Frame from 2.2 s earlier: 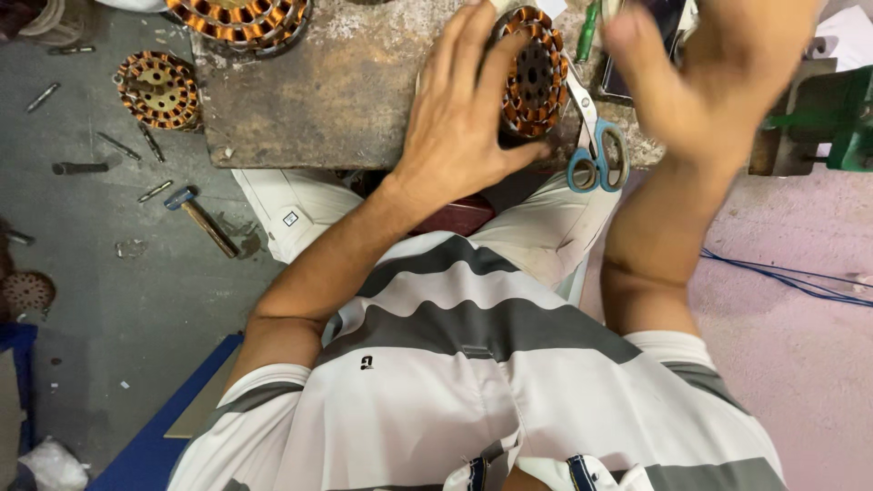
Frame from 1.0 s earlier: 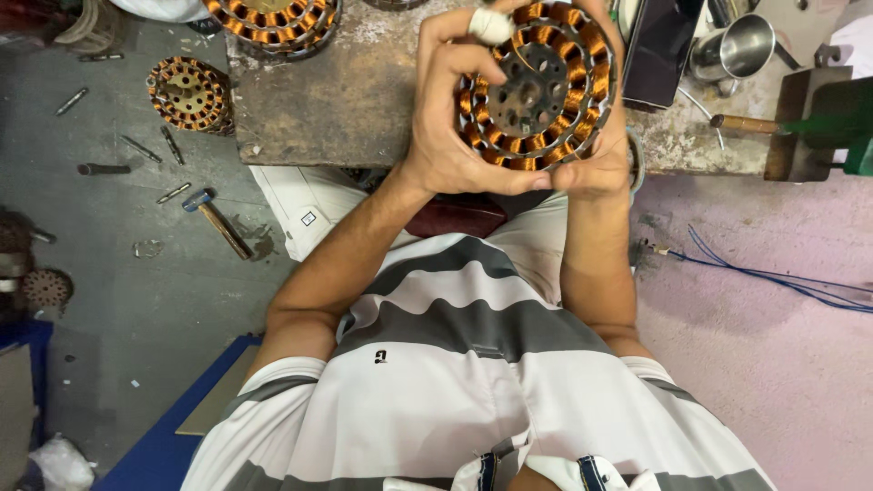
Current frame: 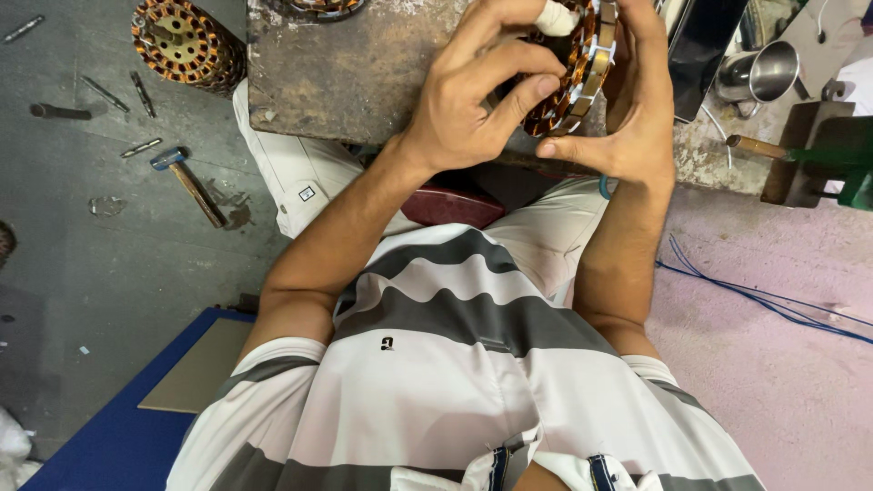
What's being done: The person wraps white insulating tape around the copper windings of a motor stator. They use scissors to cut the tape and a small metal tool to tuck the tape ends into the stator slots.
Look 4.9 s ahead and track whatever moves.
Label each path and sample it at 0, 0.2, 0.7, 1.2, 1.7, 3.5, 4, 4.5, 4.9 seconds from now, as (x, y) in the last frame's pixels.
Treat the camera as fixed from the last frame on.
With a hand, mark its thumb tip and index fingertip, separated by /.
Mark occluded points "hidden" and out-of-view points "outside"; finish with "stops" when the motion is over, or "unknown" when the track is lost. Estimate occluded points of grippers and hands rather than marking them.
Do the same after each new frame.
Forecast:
copper-wound motor stator: (576, 65) (574, 67) (551, 78) (545, 88) (537, 89) (546, 76) (532, 66) stops
left hand: (549, 83)/(547, 71) (533, 74)/(533, 70) (522, 86)/(519, 80) (533, 93)/(528, 73) (532, 83)/(524, 78) (511, 83)/(514, 49) (488, 71)/(509, 31) (498, 63)/(487, 40) (503, 74)/(490, 69)
right hand: (537, 157)/(620, 0) (542, 158)/(625, 4) (578, 106)/(582, 49) (590, 104)/(592, 90) (591, 89)/(589, 87) (574, 91)/(581, 89) (638, 69)/(653, 87) (515, 137)/(567, 98) (516, 118)/(566, 74)

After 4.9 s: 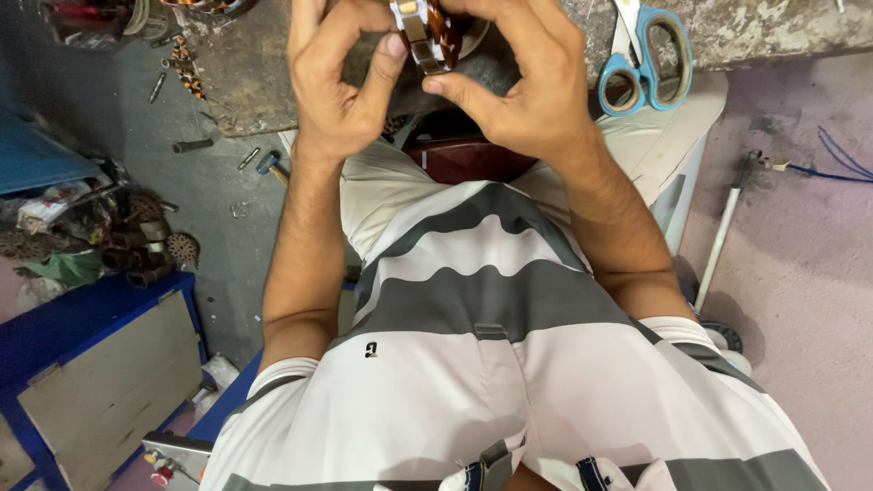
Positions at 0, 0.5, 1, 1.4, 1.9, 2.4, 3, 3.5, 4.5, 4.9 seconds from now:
copper-wound motor stator: (426, 22) (421, 20) (448, 8) (462, 18) (448, 25) (416, 46) (422, 34) (438, 18) (416, 24) (451, 25)
left hand: (402, 36)/(390, 36) (399, 22)/(391, 18) (394, 36)/(402, 25) (358, 52)/(364, 55) (374, 89)/(386, 94) (401, 121)/(394, 63) (413, 105)/(419, 88) (413, 86)/(326, 18) (401, 86)/(402, 63) (402, 59)/(396, 54)
right hand: (434, 82)/(460, 12) (422, 77)/(452, 12) (480, 12)/outside (473, 51)/outside (457, 83)/(434, 64) (435, 138)/(446, 126) (449, 77)/(478, 52) (439, 81)/(418, 69) (461, 54)/(481, 37) (516, 42)/outside

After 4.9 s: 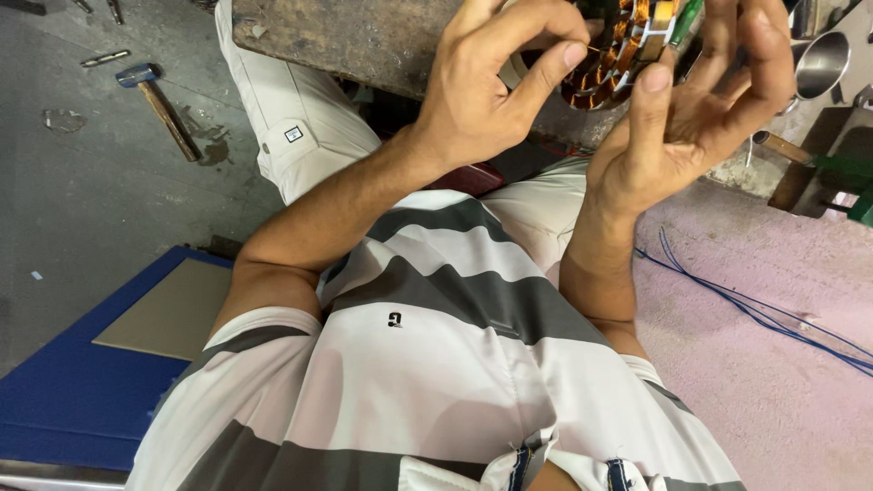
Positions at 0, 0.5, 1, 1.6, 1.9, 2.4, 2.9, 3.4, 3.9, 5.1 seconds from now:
copper-wound motor stator: (621, 44) (609, 46) (604, 47) (594, 34) (588, 22) (580, 31) (560, 30) (559, 37) (567, 39) (626, 44)
left hand: (574, 49)/(571, 42) (564, 42)/(561, 35) (573, 48)/(568, 36) (555, 48)/(556, 24) (539, 46)/(534, 23) (536, 48)/(526, 18) (512, 52)/(499, 27) (514, 60)/(495, 32) (529, 71)/(505, 39) (586, 79)/(580, 70)
right hand: (642, 84)/(748, 48) (627, 81)/(721, 41) (640, 65)/(660, 49) (641, 53)/(649, 35) (644, 52)/(655, 36) (640, 54)/(653, 27) (622, 62)/(633, 36) (618, 68)/(638, 43) (625, 71)/(632, 52) (601, 98)/(616, 83)

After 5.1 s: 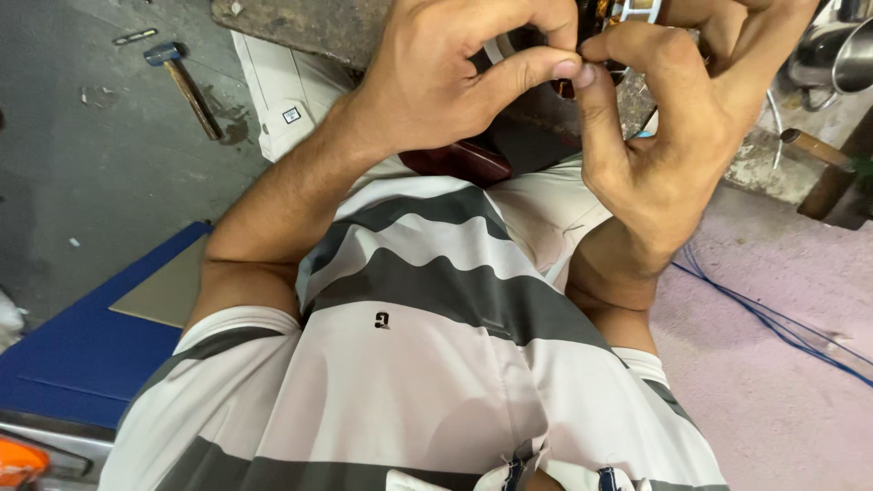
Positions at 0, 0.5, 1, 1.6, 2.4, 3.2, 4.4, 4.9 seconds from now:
copper-wound motor stator: (611, 22) (596, 36) (586, 26) (592, 34) (594, 35) (596, 36) (636, 11) outside
left hand: (563, 61)/(554, 50) (542, 55)/(525, 52) (543, 70)/(528, 64) (532, 46)/(516, 38) (564, 23)/(558, 25) (566, 37)/(558, 27) (565, 30)/(556, 7) (511, 92)/outside
right hand: (587, 84)/(601, 68) (598, 54)/(627, 56) (574, 64)/(600, 59) (612, 57)/(671, 26) (620, 49)/(699, 24) (636, 48)/(744, 18) (634, 31)/outside (697, 24)/outside

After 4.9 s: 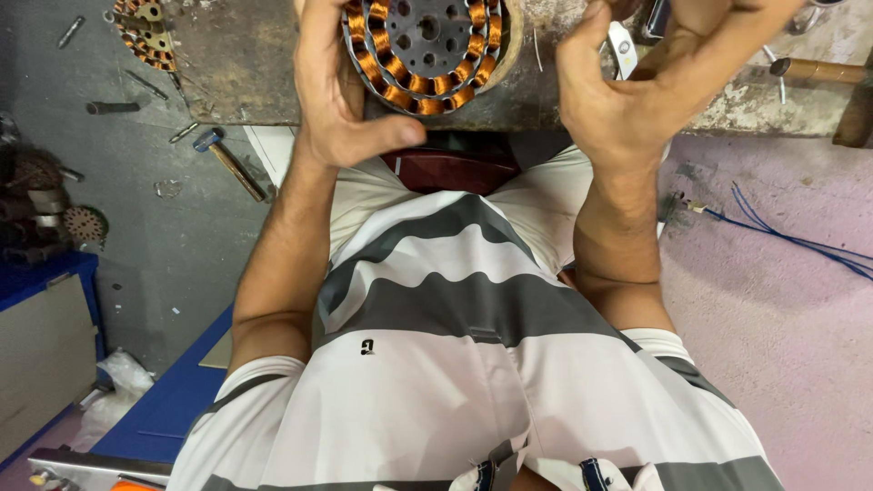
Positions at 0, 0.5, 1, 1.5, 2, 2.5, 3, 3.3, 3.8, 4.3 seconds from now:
copper-wound motor stator: (426, 35) (473, 24) outside (550, 25) (542, 31) (563, 10) (556, 6) (548, 9) stops
long white insulating sleeve piece: hidden hidden hidden hidden hidden hidden hidden (646, 8) (612, 177) (589, 198)
left hand: (423, 131)/outside (493, 132)/outside (563, 100)/outside (562, 129)/outside (556, 140)/outside (556, 124)/outside (553, 94)/outside (556, 96)/outside (591, 181)/(606, 155) (580, 206)/(594, 187)
right hand: (590, 11)/outside (718, 4)/outside outside outside outside outside outside (651, 6)/outside (627, 174)/(637, 160) (594, 190)/(617, 179)

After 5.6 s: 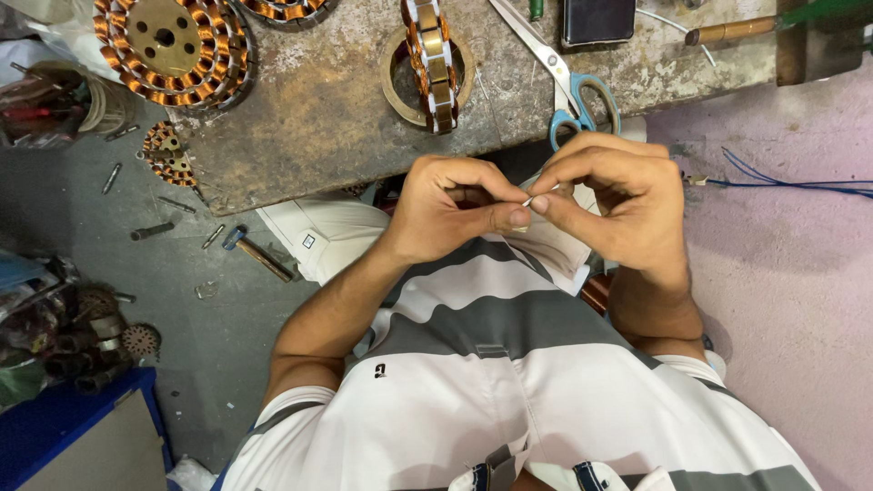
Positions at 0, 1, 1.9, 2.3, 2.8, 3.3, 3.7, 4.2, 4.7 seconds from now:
blue-handled scissors: (565, 79) (616, 200) (553, 208) (579, 193) (543, 193) (472, 196) (457, 202) (479, 205) (576, 91)
long white insulating sleeve piece: (529, 202) (533, 180) (535, 170) (355, 107) hidden hidden hidden hidden (322, 120)
short white insulating sleeve piece: hidden hidden hidden hidden (346, 99) (363, 143) (371, 187) (374, 191) (448, 214)
left hand: (522, 217)/(523, 203) (514, 175)/(512, 178) (511, 164)/(507, 164) (344, 104)/(323, 115) (342, 104)/(339, 96) (360, 154)/(343, 150) (389, 174)/(378, 170) (395, 181)/(385, 174) (451, 213)/(438, 200)
right hand: (539, 199)/(538, 185) (593, 214)/(617, 188) (522, 283)/(532, 233) (544, 246)/(555, 214) (520, 242)/(532, 212) (474, 267)/(488, 218) (464, 273)/(474, 214) (486, 262)/(496, 216) (587, 128)/(601, 107)

